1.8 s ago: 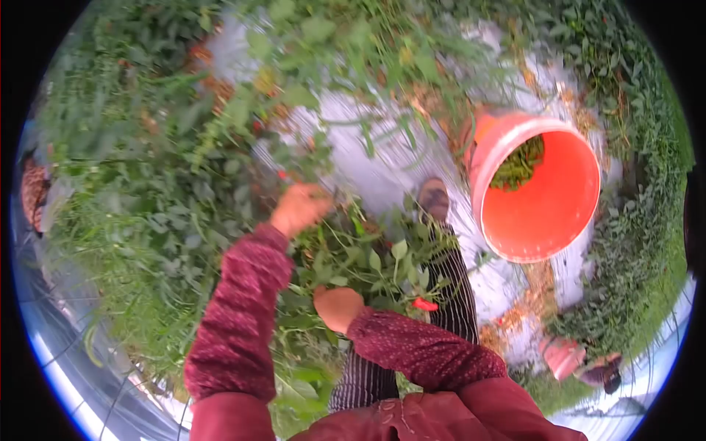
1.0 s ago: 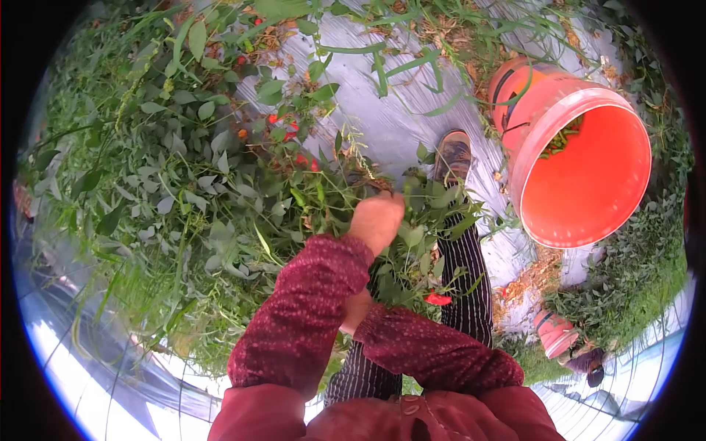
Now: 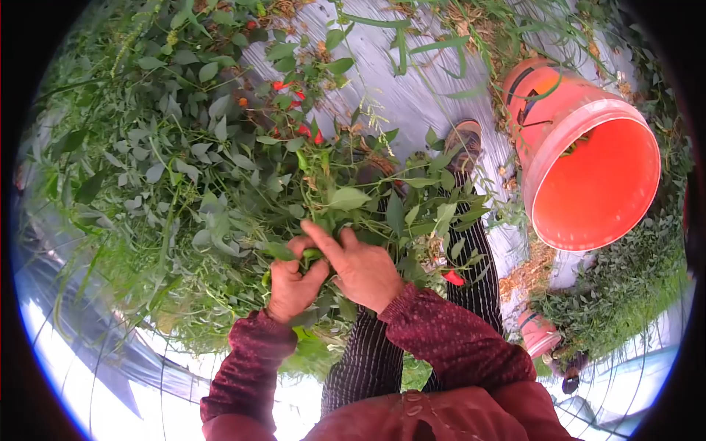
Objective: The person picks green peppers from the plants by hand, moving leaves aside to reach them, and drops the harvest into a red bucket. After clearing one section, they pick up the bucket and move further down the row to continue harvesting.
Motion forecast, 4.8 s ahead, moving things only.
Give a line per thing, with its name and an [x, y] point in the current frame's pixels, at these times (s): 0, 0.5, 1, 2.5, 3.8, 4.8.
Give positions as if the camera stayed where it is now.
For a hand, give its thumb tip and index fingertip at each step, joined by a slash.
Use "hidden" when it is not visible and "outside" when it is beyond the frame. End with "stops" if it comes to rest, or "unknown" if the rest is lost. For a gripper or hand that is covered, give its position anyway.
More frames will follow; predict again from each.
leafy pepper plant: [359, 209] [365, 209] [379, 217] [387, 213] [372, 191] [364, 200]
left hand: [326, 262]/[321, 248] [316, 263]/[311, 243] [313, 169]/[308, 168] [412, 260]/[415, 236] [472, 243]/[489, 221] [483, 270]/[485, 260]
right hand: [342, 273]/[318, 223] [340, 277]/[325, 259] [338, 275]/[331, 264] [312, 283]/[310, 272] [324, 256]/[328, 240] [313, 252]/[310, 240]

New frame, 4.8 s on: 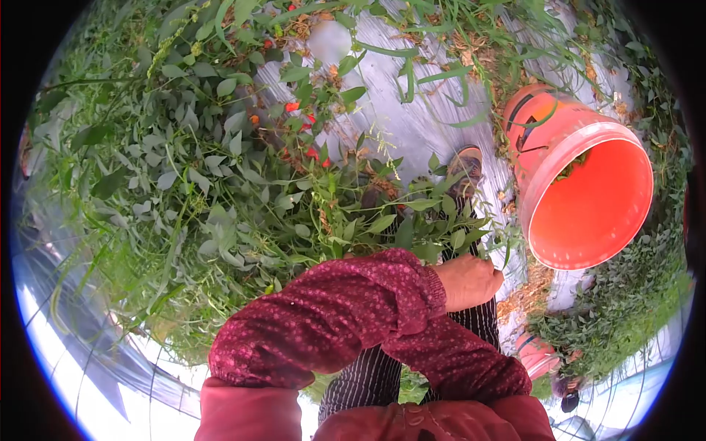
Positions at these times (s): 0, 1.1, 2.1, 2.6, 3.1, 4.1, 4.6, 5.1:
leafy pepper plant: [370, 220] [364, 197] [363, 205] [323, 186] [339, 186] [338, 175] [337, 166] [357, 149]
left hand: [481, 288]/[483, 278] [407, 228]/[398, 192] [346, 226]/[340, 220] [338, 238]/[329, 224] [254, 168]/[256, 165] [291, 239]/[303, 234] [220, 210]/[224, 203] [219, 214]/[229, 198]
right hand: [319, 268]/[317, 256] [387, 208]/[372, 171] [391, 195]/[397, 147] [329, 223]/[315, 202] [332, 217]/[324, 203] [294, 198]/[286, 187] [308, 203]/[313, 191] [320, 198]/[325, 194]

